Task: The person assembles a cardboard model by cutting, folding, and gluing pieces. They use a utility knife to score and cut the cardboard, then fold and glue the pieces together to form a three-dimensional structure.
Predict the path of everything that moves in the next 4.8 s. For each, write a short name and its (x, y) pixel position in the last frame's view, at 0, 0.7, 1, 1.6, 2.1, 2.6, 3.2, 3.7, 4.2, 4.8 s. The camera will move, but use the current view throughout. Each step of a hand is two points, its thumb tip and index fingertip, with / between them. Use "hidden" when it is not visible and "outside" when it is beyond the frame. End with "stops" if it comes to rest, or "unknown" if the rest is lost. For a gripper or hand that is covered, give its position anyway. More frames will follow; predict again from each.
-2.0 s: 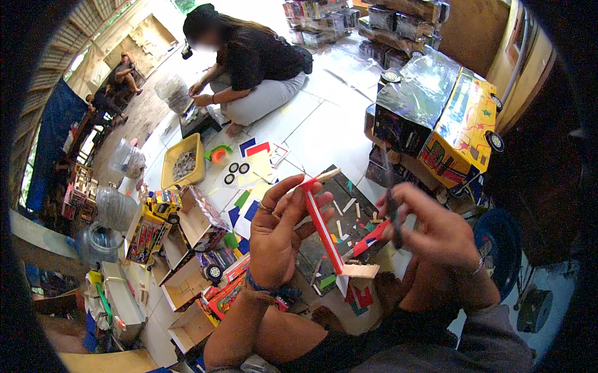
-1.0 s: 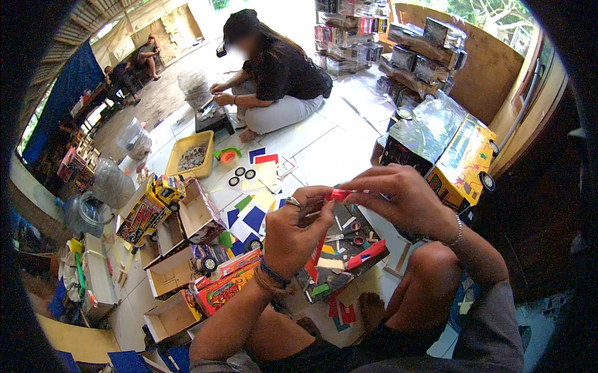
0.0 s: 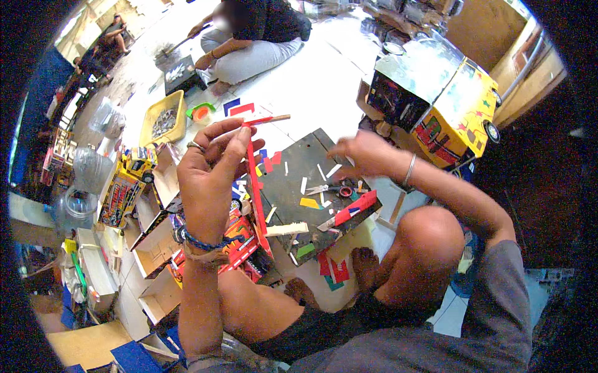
red BISMILLAH cardboard piece: (257, 189) (256, 187) (267, 192) (284, 204) (282, 175) (281, 193) (278, 171) (288, 155) (291, 108) (313, 99)
left hand: (243, 129)/(241, 122) (248, 140)/(245, 129) (262, 146)/(261, 134) (287, 167)/(275, 126) (293, 175)/(288, 148) (291, 164)/(277, 140) (294, 165)/(260, 134) (307, 160)/(283, 138) (308, 153)/(287, 115) (303, 129)/(281, 104)
right hand: (337, 174)/(331, 155) (344, 196)/(339, 180) (335, 142)/(328, 130) (318, 144)/(309, 124) (326, 163)/(313, 128) (331, 163)/(323, 128) (308, 147)/(291, 137) (310, 134)/(301, 128) (316, 115)/(307, 116) (334, 93)/(324, 92)

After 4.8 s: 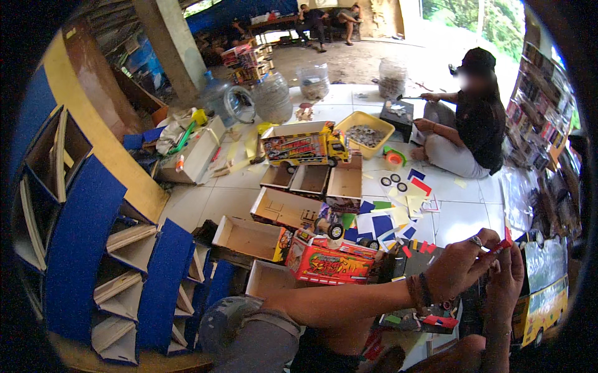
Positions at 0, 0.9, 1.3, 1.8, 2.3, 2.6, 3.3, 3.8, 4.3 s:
red BISMILLAH cardboard piece: (503, 245) (493, 266) (507, 229) (468, 247) (470, 257) (472, 283) (473, 292) (471, 292) (467, 293)
black-handled scissors: (448, 298) (448, 298) (448, 298) (448, 298) (463, 291) (530, 281) (484, 306) stops
left hand: (493, 258)/(496, 236) (502, 262)/(504, 246) (503, 246)/(501, 231) (476, 229)/(477, 216) (472, 239)/(475, 226) (476, 265)/(481, 250) (472, 284)/(482, 268) (467, 289)/(478, 278) (461, 293)/(473, 284)
right hand: (508, 249)/(503, 243) (513, 249)/(505, 247) (468, 290)/(470, 283) (442, 306)/(448, 299) (456, 297)/(459, 293) (512, 297)/(501, 292) (457, 320)/(477, 310) (455, 317)/(474, 313) (452, 319)/(473, 317)

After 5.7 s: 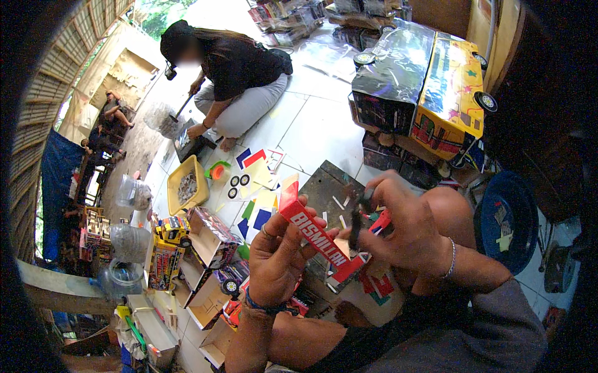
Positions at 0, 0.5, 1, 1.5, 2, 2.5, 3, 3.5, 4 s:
red BISMILLAH cardboard piece: (316, 238) (303, 245) (299, 240) (307, 237) (326, 245) (330, 241) (329, 250) (323, 224) (300, 253)
black-handled scissors: (357, 220) (368, 160) (347, 216) (356, 211) stops
left hand: (292, 230)/(299, 198) (277, 226)/(284, 205) (279, 216)/(283, 198) (288, 208)/(296, 192) (299, 220)/(311, 211) (286, 216)/(321, 203) (313, 223)/(322, 219) (340, 240)/(347, 232) (326, 266)/(310, 247)
right hand: (350, 232)/(375, 205) (381, 183)/(390, 167) (363, 213)/(359, 209) (337, 192)/(308, 174) (342, 205)/(315, 192) (349, 196)/(329, 180) (346, 206)/(326, 194) (344, 191)/(333, 171) (365, 228)/(363, 213)

